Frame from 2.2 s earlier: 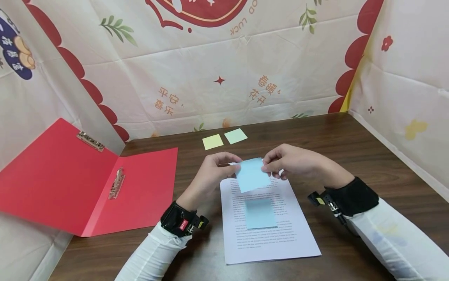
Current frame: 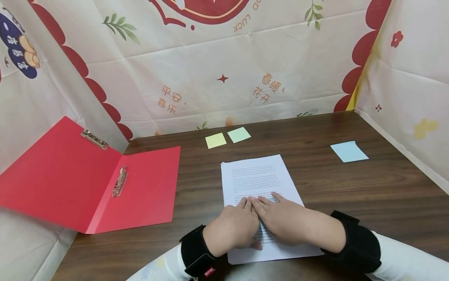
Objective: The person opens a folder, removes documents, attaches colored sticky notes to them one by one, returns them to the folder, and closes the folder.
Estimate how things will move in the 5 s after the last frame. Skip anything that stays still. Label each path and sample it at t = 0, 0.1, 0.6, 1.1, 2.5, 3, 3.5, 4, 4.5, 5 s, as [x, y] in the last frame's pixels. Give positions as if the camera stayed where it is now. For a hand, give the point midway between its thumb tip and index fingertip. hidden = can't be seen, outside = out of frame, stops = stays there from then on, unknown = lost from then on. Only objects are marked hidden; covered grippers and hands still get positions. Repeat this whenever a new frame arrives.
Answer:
yellow sticky note pad: [215, 140] [215, 140] [215, 140] [215, 140] [219, 140] [216, 136] [237, 159] [257, 173] stops
left hand: [268, 225] [267, 225] [266, 225] [265, 223] [224, 139] [221, 141] [246, 160] [256, 168] [255, 175] [257, 175]
right hand: [266, 215] [270, 214] [286, 210] [286, 209] [278, 197] [278, 198] [269, 175] [274, 179] [277, 177] [277, 176]

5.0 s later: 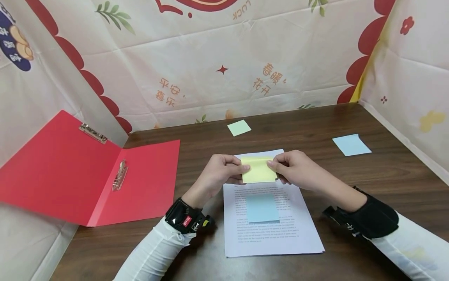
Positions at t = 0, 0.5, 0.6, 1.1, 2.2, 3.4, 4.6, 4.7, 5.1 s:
yellow sticky note pad: [259, 169] [266, 174] [266, 173] [265, 169] [255, 169] [249, 161] [236, 152] stops
single yellow sticky note: hidden hidden hidden hidden [258, 162] [287, 128] [263, 198] [265, 201] [262, 202]
left hand: [255, 170] [260, 173] [260, 172] [258, 168] [258, 163] [254, 157] [244, 148] stops
right hand: [276, 171] [285, 177] [286, 177] [283, 173] [267, 170] [300, 135] [279, 209] [278, 211] [269, 207]

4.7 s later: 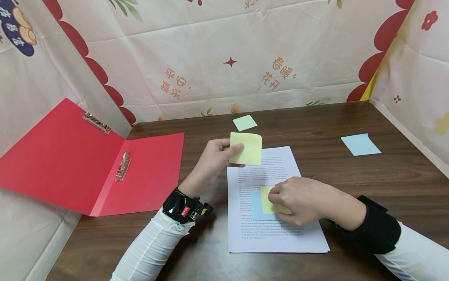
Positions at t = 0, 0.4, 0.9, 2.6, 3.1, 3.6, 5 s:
yellow sticky note pad: [246, 148] [248, 151] [252, 153] [365, 137] hidden hidden [393, 168]
left hand: [252, 145] [254, 146] [255, 149] [266, 174] [254, 178] [252, 180] [294, 220]
right hand: [285, 210] [275, 205] [286, 205] [379, 135] unknown

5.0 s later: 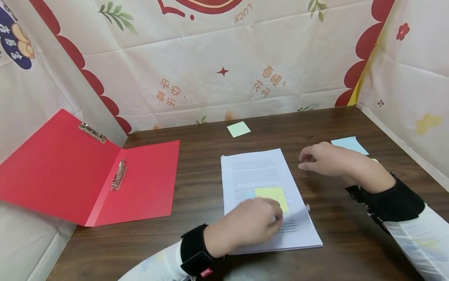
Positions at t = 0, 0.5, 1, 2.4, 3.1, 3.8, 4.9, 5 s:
green sticky note pad: [239, 129] [239, 128] [239, 128] [241, 128] [259, 173] [252, 171] [241, 160] [233, 151]
single green sticky note: hidden hidden hidden hidden hidden [250, 162] [267, 148] [271, 148]
left hand: [286, 220] [187, 131] [168, 148] [227, 135] [265, 161] [260, 161] [246, 151] [238, 143]
right hand: [307, 166] [297, 157] [256, 129] [261, 121] [266, 170] [267, 169] [284, 157] [285, 159]

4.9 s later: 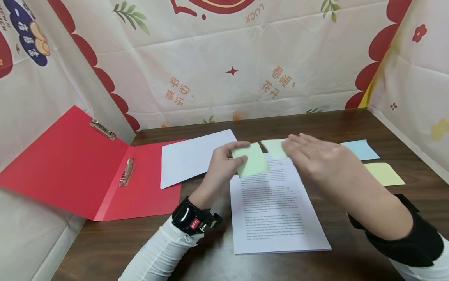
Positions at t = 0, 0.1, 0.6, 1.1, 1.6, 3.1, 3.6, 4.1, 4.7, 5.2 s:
green sticky note pad: [250, 160] [243, 151] [235, 143] [239, 146] [244, 150] hidden hidden [415, 209] stops
single green sticky note: [276, 148] [280, 150] [259, 196] [260, 198] [263, 201] [265, 197] stops
stapled printed white document: [274, 201] [274, 201] [274, 201] [274, 201] [274, 201] [272, 196] [273, 196] [273, 196] [264, 192] [263, 192]
left hand: [255, 151] [248, 143] [237, 133] [242, 136] [245, 140] [205, 157] [185, 165] [189, 166] [227, 157] [261, 179]
right hand: [294, 158] [296, 160] [275, 197] [271, 207] [270, 206] unknown

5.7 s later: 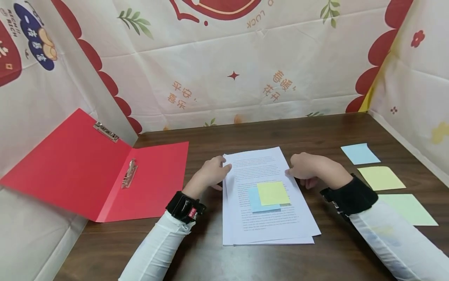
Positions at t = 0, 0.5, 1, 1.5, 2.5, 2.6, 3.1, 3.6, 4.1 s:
single yellow sticky note: [273, 193] [274, 199] [265, 180] [263, 160] [265, 162] [267, 160] [275, 161] [276, 164] [280, 167]
stapled printed white document: [265, 194] [269, 199] [257, 170] [254, 144] [255, 148] [256, 147] [262, 148] [264, 153] [267, 159]
red folder with metal clips: [114, 180] [114, 180] [114, 180] [114, 180] [114, 180] [114, 180] [113, 182] [115, 182] [143, 187]
left hand: [236, 163] [233, 164] [232, 139] [224, 127] [222, 127] [214, 125] [168, 158] [164, 171] [191, 173]
right hand: [297, 174] [296, 179] [290, 152] [278, 141] [279, 141] [281, 141] [287, 145] [286, 148] [288, 149]

